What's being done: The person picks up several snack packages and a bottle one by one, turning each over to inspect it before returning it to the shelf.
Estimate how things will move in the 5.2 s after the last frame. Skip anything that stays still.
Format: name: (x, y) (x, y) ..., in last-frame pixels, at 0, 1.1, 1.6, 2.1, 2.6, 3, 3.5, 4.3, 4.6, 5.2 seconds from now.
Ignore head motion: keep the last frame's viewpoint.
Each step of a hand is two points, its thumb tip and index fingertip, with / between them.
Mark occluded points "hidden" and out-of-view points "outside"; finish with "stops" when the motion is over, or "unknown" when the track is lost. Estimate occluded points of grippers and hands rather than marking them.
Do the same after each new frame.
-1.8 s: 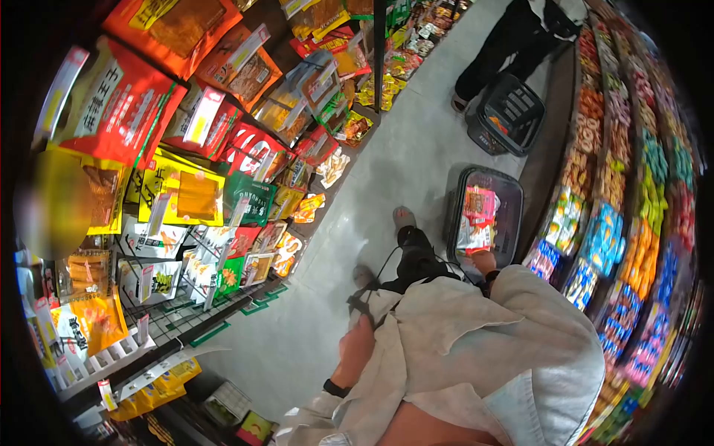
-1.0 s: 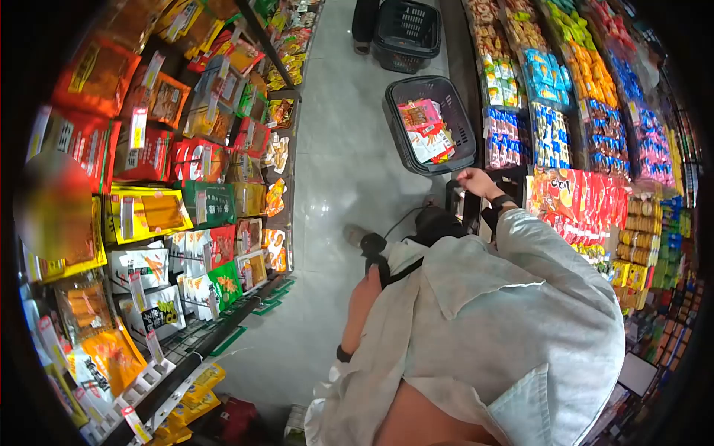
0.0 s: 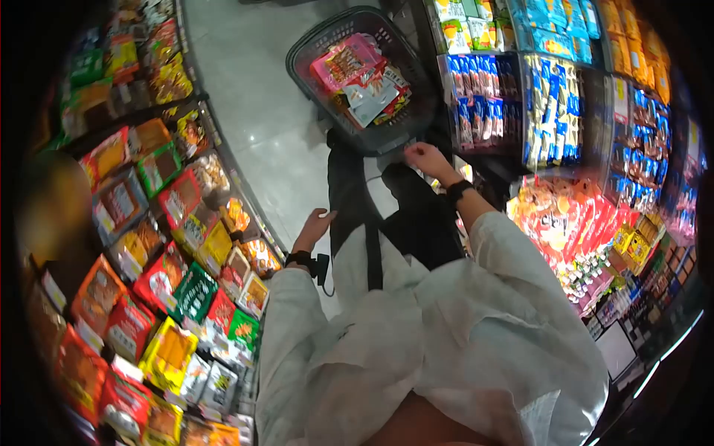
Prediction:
white spicy-strip snack packet: (369, 94) (384, 100) (300, 289) (328, 375) (345, 387) (334, 394) (326, 390) (311, 372) (308, 374) (298, 390)
left hand: (333, 215)/(324, 212) (350, 186)/(321, 166) (304, 344)/(286, 316) (339, 390)/(327, 382) (347, 403)/(337, 396) (351, 403)/(344, 398) (345, 402)/(336, 398) (327, 389)/(320, 383) (322, 391)/(314, 383) (311, 401)/(301, 398)
right hand: (406, 154)/(407, 154) (384, 101)/(385, 97) (360, 295)/(333, 265) (359, 366)/(334, 359) (358, 392)/(351, 386) (345, 402)/(339, 397) (323, 397)/(319, 394) (316, 378)/(309, 374) (317, 378)/(309, 374) (301, 396)/(295, 390)

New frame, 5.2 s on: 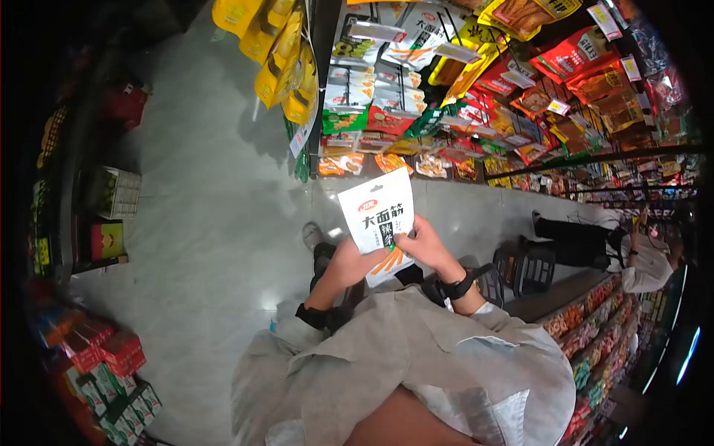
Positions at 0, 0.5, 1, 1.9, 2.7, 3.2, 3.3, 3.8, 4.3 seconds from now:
white spicy-strip snack packet: (382, 223) (400, 185) (463, 93) (465, 78) (461, 77) (437, 79) (431, 78) (425, 60) (430, 61)
left hand: (385, 251)/(389, 232) (395, 215)/(396, 203) (458, 132)/(428, 96) (447, 107)/(427, 72) (446, 101)/(426, 68) (424, 97)/(406, 81) (415, 97)/(402, 88) (399, 91)/(400, 92) (397, 94)/(399, 97)
right hand: (394, 236)/(388, 221) (408, 204)/(401, 191) (453, 119)/(448, 108) (458, 94)/(450, 84) (451, 112)/(444, 109) (440, 105)/(431, 104) (436, 102)/(428, 102) (424, 96)/(418, 97) (421, 130)/(413, 130)

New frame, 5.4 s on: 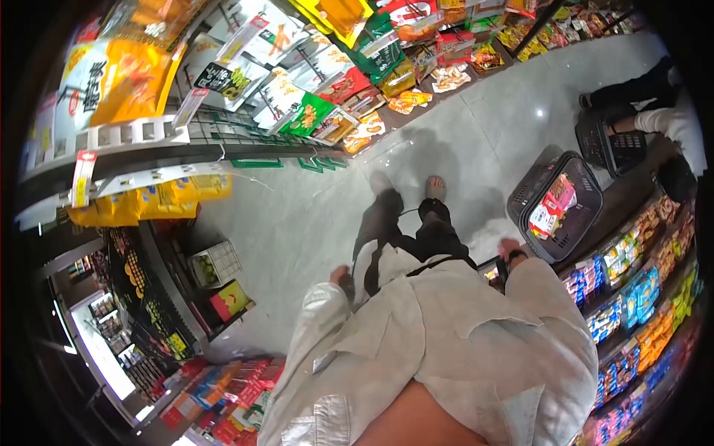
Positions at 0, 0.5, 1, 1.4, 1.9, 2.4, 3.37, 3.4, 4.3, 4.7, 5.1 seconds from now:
left hand: (350, 273)/(350, 268) (350, 273)/(351, 273) (370, 331)/(367, 330) (365, 320)/(365, 319) (393, 287)/(392, 287) (430, 254)/(428, 256) (398, 262)/(395, 258) (402, 258)/(399, 254) (438, 139)/(434, 139) (440, 183)/(438, 176) (456, 199)/(469, 193)
right hand: (493, 246)/(496, 248) (451, 260)/(454, 258) (449, 290)/(451, 287) (467, 300)/(469, 297) (497, 280)/(496, 279) (510, 287)/(506, 290) (528, 267)/(525, 267) (525, 269)/(523, 270) (468, 274)/(463, 274) (453, 258)/(447, 258) (460, 231)/(453, 243)

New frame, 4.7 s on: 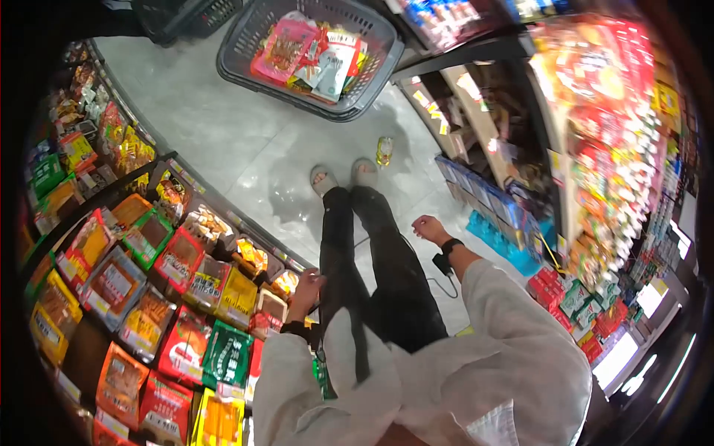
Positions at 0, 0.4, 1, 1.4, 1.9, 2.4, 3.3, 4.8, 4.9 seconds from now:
yellow-green spouted drink pouch: (384, 152) (384, 152) (374, 146) (368, 149) (499, 181) (595, 224) (598, 228) hidden hidden
left hand: (323, 277)/(317, 269) (337, 243)/(325, 222) (336, 237)/(325, 219) (338, 241)/(328, 225) (350, 247)/(342, 237) (356, 241)/(347, 233) (352, 243)/(344, 235) (323, 207)/(315, 210) (324, 206)/(316, 209)
right hand: (413, 222)/(413, 227) (380, 159)/(397, 160) (370, 156)/(386, 154) (371, 158)/(378, 158) (509, 207)/(511, 206) (601, 250)/(610, 247) (603, 243)/(612, 251) (312, 66)/(315, 68) (309, 61)/(313, 63)

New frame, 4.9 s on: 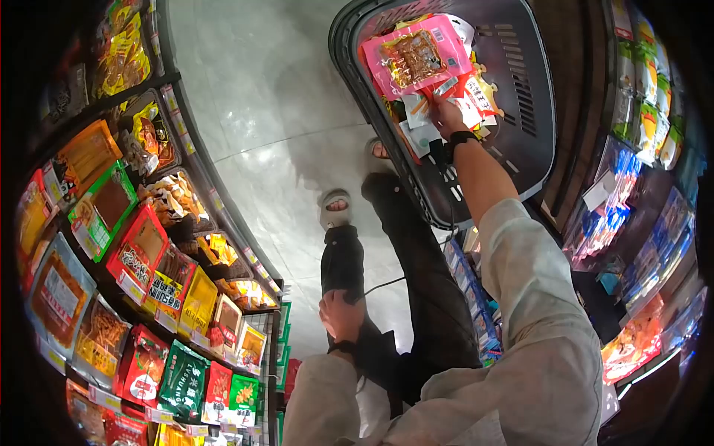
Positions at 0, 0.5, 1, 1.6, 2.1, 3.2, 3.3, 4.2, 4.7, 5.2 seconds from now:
red crown-topped snack packet: (469, 100) (466, 127) (466, 419) outside outside outside outside outside outside outside
left hand: (358, 299)/(346, 295) (353, 305)/(339, 294) (282, 416)/(271, 406) outside outside outside outside outside outside outside
right hand: (433, 95)/(434, 101) (473, 156)/(470, 160) outside outside outside outside outside outside outside outside

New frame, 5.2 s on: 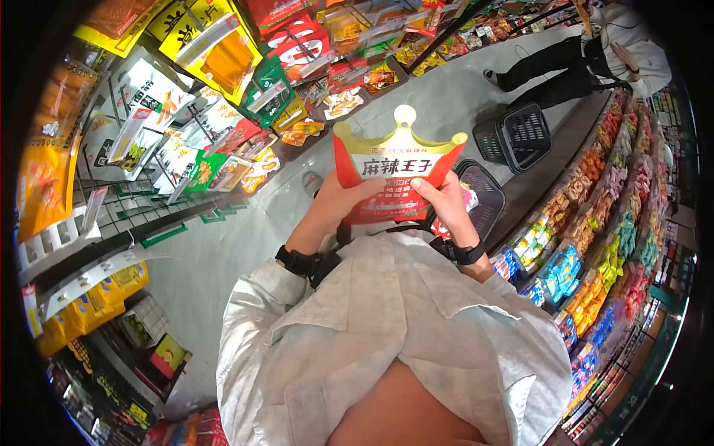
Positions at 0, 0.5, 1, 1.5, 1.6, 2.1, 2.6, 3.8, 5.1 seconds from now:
red crown-topped snack packet: (393, 173) (332, 165) (392, 177) (441, 196) (444, 191) (410, 166) (344, 75) (327, 18) outside
left hand: (380, 181)/(379, 164) (329, 171)/(319, 150) (399, 188)/(381, 169) (442, 203)/(432, 191) (447, 199)/(437, 187) (416, 177)/(405, 167) (341, 89)/(335, 84) (315, 26)/(311, 30) (277, 84)/(276, 77)
right hand: (413, 181)/(409, 168) (348, 165)/(347, 154) (411, 187)/(403, 171) (451, 202)/(439, 187) (452, 198)/(440, 181) (430, 159)/(418, 141) (364, 58)/(360, 47) outside (429, 137)/(426, 141)

